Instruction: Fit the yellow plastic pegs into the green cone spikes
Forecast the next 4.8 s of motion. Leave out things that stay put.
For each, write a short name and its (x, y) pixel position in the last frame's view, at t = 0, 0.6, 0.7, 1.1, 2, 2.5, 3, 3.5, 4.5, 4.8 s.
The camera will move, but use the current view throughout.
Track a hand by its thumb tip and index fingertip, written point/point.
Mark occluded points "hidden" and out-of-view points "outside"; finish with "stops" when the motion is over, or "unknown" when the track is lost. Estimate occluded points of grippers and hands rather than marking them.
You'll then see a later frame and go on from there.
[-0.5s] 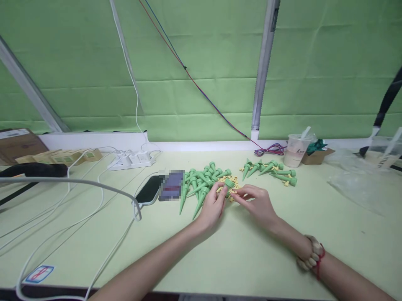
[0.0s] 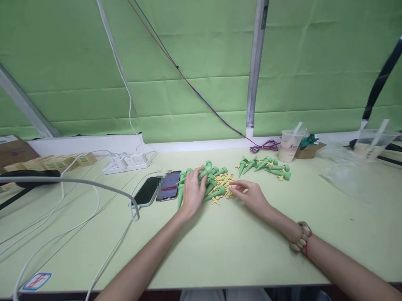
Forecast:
green cone spike: (281, 174) (285, 166) (284, 168) (251, 179) (237, 197) (236, 196) (231, 190) (230, 186) (225, 180) (223, 179)
yellow plastic peg: (280, 178) hidden hidden hidden hidden hidden hidden (234, 193) (229, 185) (229, 183)
left hand: (205, 176)/(204, 171) (220, 188)/(222, 178) (225, 193)/(229, 184) (233, 206)/(237, 197) (235, 205)/(233, 188) (230, 197)/(230, 191) (225, 193)/(226, 191) (221, 190)/(226, 184) (220, 186)/(223, 184) (218, 186)/(221, 181)
right hand: (230, 188)/(228, 185) (266, 177)/(274, 165) (268, 177)/(276, 169) (255, 181)/(252, 181) (232, 181)/(227, 185) (234, 179)/(229, 184) (232, 181)/(230, 190) (233, 182)/(236, 197) (229, 189)/(232, 198) (230, 184)/(226, 192)

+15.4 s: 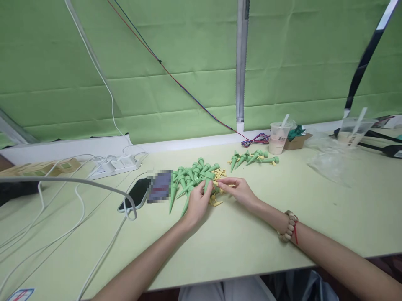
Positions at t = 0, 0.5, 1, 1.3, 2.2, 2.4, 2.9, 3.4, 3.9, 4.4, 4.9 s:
green cone spike: (208, 180) (208, 179) (197, 172) (200, 174) (214, 183) stops
left hand: (212, 182)/(211, 192) (213, 182)/(213, 192) (202, 175)/(206, 185) (203, 175)/(207, 186) (218, 186)/(209, 198) (216, 185)/(214, 199) (217, 183)/(212, 198) (218, 184)/(214, 197) (217, 185)/(214, 197) (218, 186)/(217, 199) (218, 185)/(211, 200)
right hand: (219, 184)/(216, 182) (218, 186)/(216, 182) (223, 181)/(221, 178) (221, 184)/(221, 184) (216, 191)/(220, 192) (218, 191)/(221, 195) (218, 189)/(223, 189) (218, 186)/(221, 187) (218, 192)/(224, 190) (217, 191)/(220, 192) (218, 195)/(225, 192)

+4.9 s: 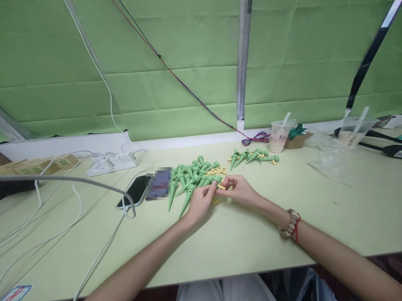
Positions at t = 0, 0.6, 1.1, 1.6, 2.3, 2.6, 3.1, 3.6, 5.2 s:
left hand: (218, 183)/(210, 199) (216, 181)/(209, 197) (213, 180)/(212, 196) (210, 179)/(211, 200) (216, 182)/(213, 197) (212, 180)/(208, 195) (215, 182)/(214, 190) unknown
right hand: (217, 193)/(225, 191) (221, 187)/(223, 188) (216, 184)/(216, 195) (217, 182)/(212, 194) (218, 188)/(222, 196) (218, 178)/(214, 193) (216, 192)/(215, 195) (219, 187)/(219, 190) (217, 182)/(213, 193)

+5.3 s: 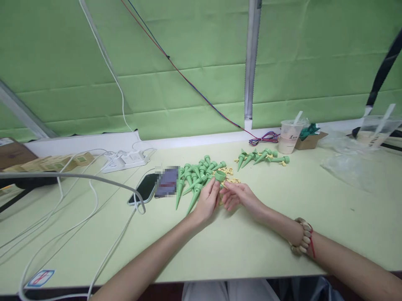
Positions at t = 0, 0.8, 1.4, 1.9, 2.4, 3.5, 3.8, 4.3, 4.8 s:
left hand: (221, 182)/(220, 193) (224, 186)/(226, 189) (222, 183)/(224, 189) (220, 183)/(226, 182) (220, 181)/(223, 183) (225, 182)/(222, 179) (225, 180)/(224, 183) (225, 182)/(224, 180) (221, 182)/(223, 177)
right hand: (225, 182)/(219, 194) (228, 189)/(231, 199) (226, 189)/(222, 194) (225, 191)/(223, 191) (226, 183)/(228, 186) (227, 183)/(231, 186) (232, 189)/(232, 194) (229, 186)/(234, 190) (228, 183)/(226, 184)

